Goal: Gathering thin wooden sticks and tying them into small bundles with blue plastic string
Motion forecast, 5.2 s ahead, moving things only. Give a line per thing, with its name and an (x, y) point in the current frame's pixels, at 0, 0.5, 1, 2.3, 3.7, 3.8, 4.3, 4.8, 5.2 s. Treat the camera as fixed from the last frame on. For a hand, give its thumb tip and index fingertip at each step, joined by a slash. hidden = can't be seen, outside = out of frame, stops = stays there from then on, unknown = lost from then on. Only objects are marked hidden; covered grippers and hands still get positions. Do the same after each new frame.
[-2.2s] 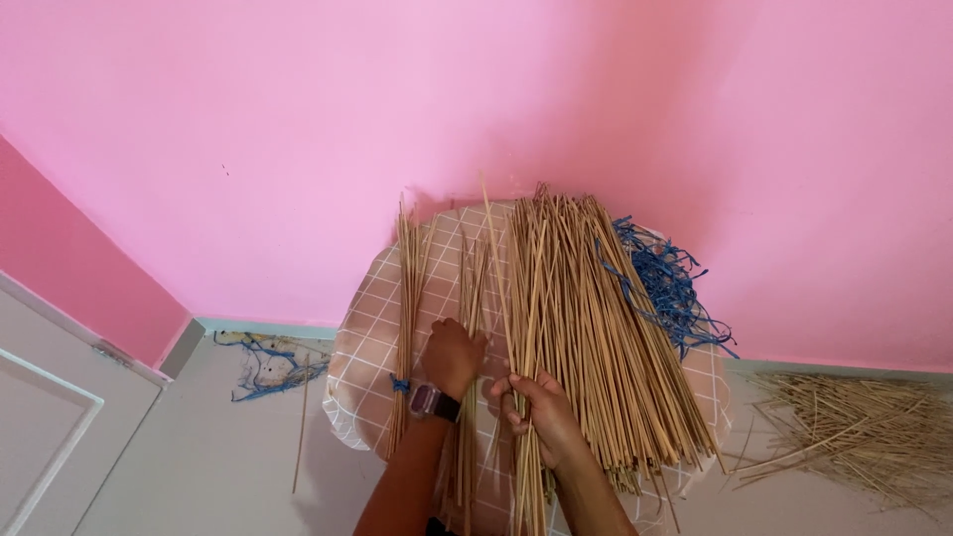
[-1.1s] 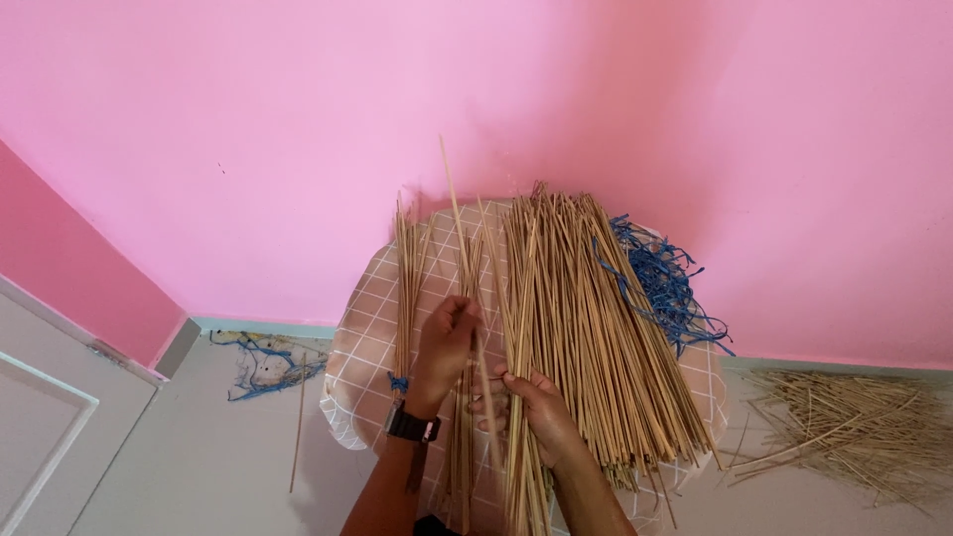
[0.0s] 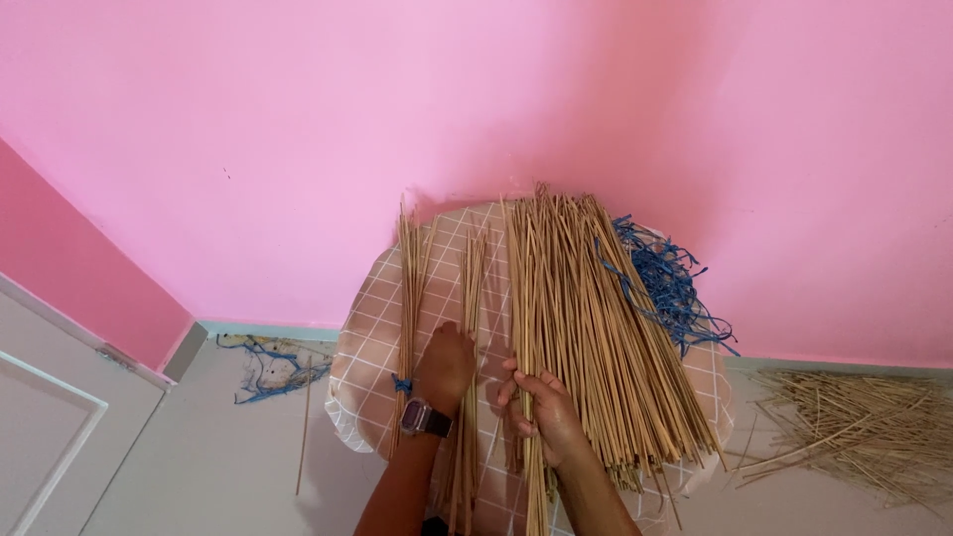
handful of thin wooden sticks: (527, 375) (527, 377) (529, 377) (518, 371) (514, 345) (513, 345) (518, 349) stops
single thin wooden stick: hidden hidden hidden hidden hidden hidden (441, 357) (466, 353) hidden
left hand: (467, 337)/(459, 341) (474, 357)/(462, 350) (455, 440)/(457, 422) (482, 403)/(491, 394) (495, 406)/(492, 374) (493, 407)/(493, 370) (440, 397)/(444, 389) (475, 381)/(463, 374) (505, 382)/(510, 355)
right hand: (521, 372)/(503, 368) (521, 369)/(504, 365) (522, 368)/(507, 363) (510, 374)/(503, 361) (503, 382)/(501, 353) (502, 382)/(496, 352) (507, 376)/(503, 353) stops

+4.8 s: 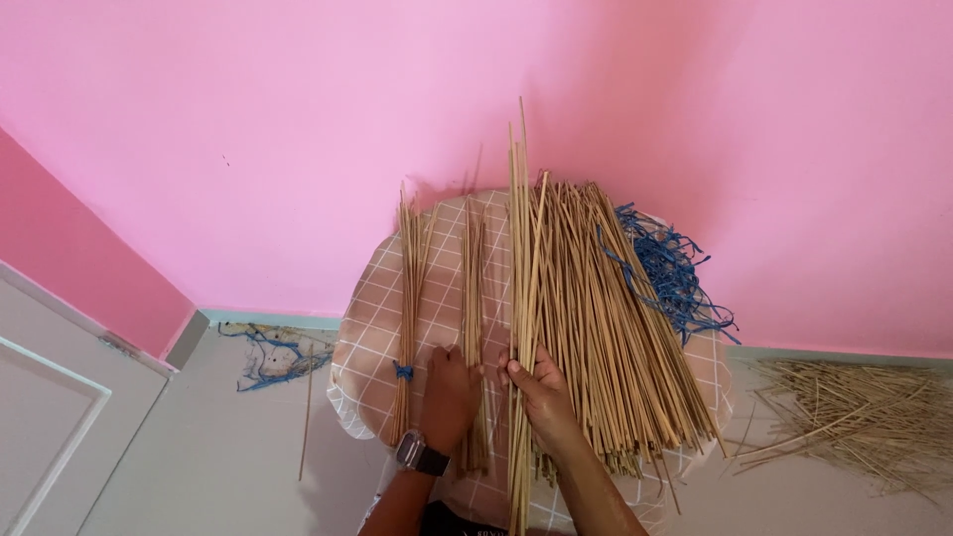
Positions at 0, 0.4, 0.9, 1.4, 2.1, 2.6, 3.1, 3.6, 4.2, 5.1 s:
single thin wooden stick: hidden hidden hidden (445, 322) (474, 336) hidden hidden hidden hidden hidden
single thin wooden stick: hidden hidden hidden hidden hidden hidden (499, 322) (429, 304) hidden hidden
left hand: (476, 370)/(465, 363) (508, 371)/(514, 344) (509, 396)/(507, 336) (450, 338)/(444, 311) (485, 363)/(467, 354) (485, 361)/(462, 338) (507, 356)/(509, 356) (433, 313)/(438, 305) (482, 357)/(455, 324) (459, 515)/(457, 395)
right hand: (510, 364)/(506, 341) (517, 365)/(510, 339) (514, 365)/(502, 349) (514, 362)/(501, 339) (525, 359)/(507, 336) (519, 371)/(510, 362) (508, 368)/(497, 351) (518, 362)/(511, 354) stops

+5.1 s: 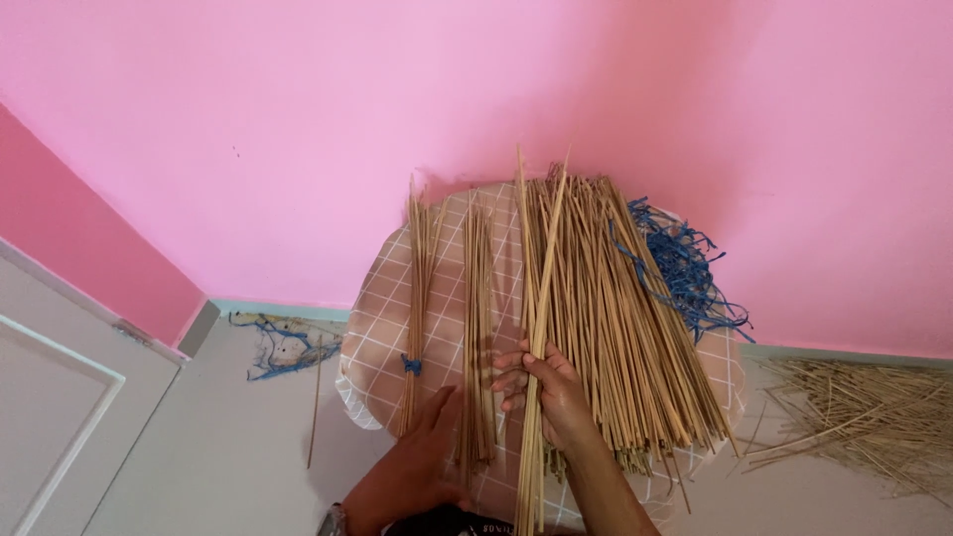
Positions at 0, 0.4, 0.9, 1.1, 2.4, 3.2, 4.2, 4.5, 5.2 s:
left hand: (465, 507)/(465, 388) (471, 475)/(468, 383) (492, 470)/(475, 365) (493, 466)/(465, 365) (472, 350)/(473, 353) (489, 353)/(486, 344) (484, 366)/(471, 327) (483, 342)/(483, 328) (477, 321)/(484, 321)
right hand: (528, 356)/(520, 345) (528, 356)/(522, 346) (528, 356)/(519, 343) (528, 356)/(519, 343) (528, 350)/(516, 336) (531, 351)/(519, 333) (535, 363)/(524, 325) (526, 356)/(524, 348) (517, 358)/(511, 354)

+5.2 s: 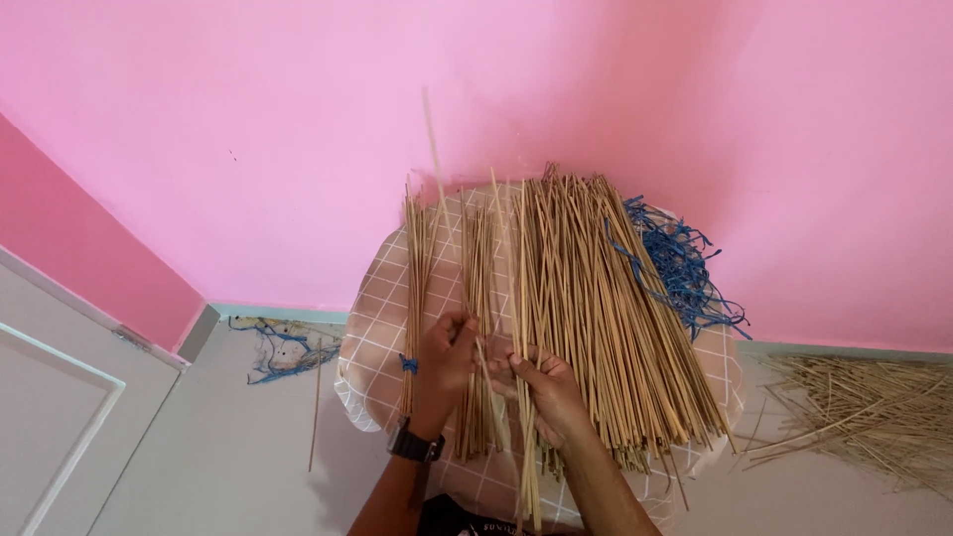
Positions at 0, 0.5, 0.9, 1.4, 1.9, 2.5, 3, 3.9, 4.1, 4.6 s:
single thin wooden stick: (468, 298) (467, 324) hidden hidden hidden hidden hidden hidden hidden hidden
single thin wooden stick: hidden hidden hidden (501, 337) (468, 335) hidden hidden hidden hidden hidden
single thin wooden stick: hidden hidden hidden hidden hidden hidden (485, 315) (466, 335) hidden hidden
left hand: (473, 324)/(481, 323) (461, 333)/(460, 339) (483, 343)/(487, 334) (505, 347)/(507, 348) (469, 320)/(471, 322) (487, 323)/(498, 325) (483, 315)/(490, 313) (461, 338)/(457, 322) (471, 326)/(473, 317) (522, 341)/(521, 358)
right hand: (514, 361)/(508, 357) (519, 355)/(510, 342) (518, 363)/(503, 342) (511, 365)/(500, 355) (520, 358)/(510, 351) (514, 358)/(504, 361) (528, 354)/(508, 356) (532, 353)/(511, 360) (530, 354)/(511, 367) (518, 358)/(497, 375)

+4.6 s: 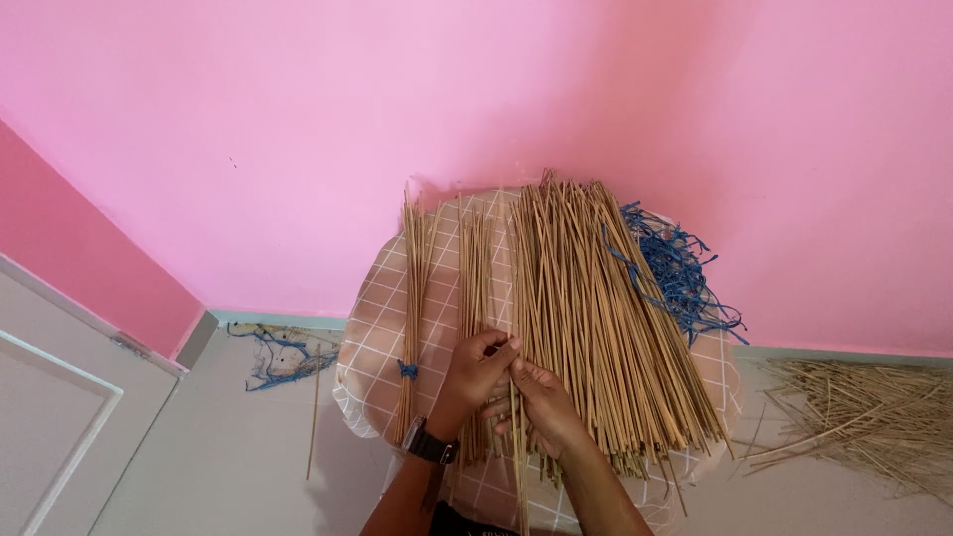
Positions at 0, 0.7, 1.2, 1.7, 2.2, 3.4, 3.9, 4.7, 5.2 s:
handful of thin wooden sticks: hidden hidden hidden hidden hidden hidden (600, 317) (609, 340) (550, 332)
left hand: (519, 344)/(518, 362) (470, 328)/(455, 316) (467, 345)/(476, 352) (499, 402)/(501, 403) (468, 369)/(467, 360) (447, 400)/(452, 400) (484, 408)/(485, 387) (533, 310)/(514, 304) (518, 308)/(522, 303)
right hand: (515, 362)/(495, 379) (504, 381)/(487, 394) (526, 356)/(512, 343) (540, 349)/(519, 338) (553, 363)/(550, 340) (598, 362)/(604, 346) (603, 342)/(617, 320) (619, 383)/(606, 377) (559, 370)/(543, 359)

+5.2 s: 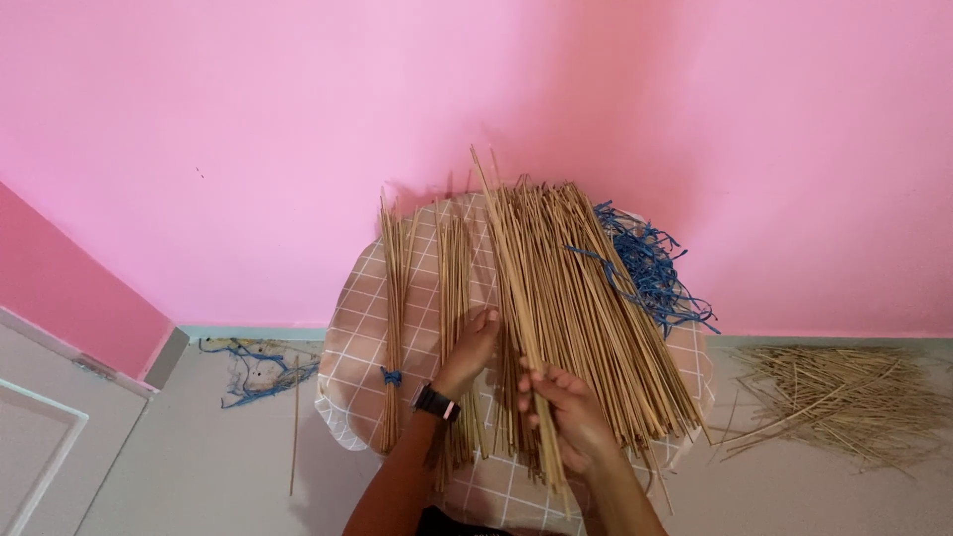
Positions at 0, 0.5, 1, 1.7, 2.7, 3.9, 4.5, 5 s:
handful of thin wooden sticks: (527, 335) (465, 300) (484, 315) (480, 320) (478, 305) (479, 307) (491, 306) (502, 306)
single thin wooden stick: hidden hidden hidden hidden hidden hidden (437, 312) (442, 335)
left hand: (495, 313)/(499, 308) (468, 330)/(470, 336) (442, 325)/(441, 324) (474, 328)/(479, 330) (454, 323)/(455, 318) (476, 344)/(471, 326) (437, 327)/(436, 321) (437, 343)/(435, 328)
right hand: (537, 373)/(521, 362) (472, 369)/(463, 361) (481, 361)/(472, 347) (477, 361)/(469, 356) (473, 362)/(472, 344) (472, 364)/(460, 358) (488, 354)/(474, 353) (499, 351)/(482, 338)

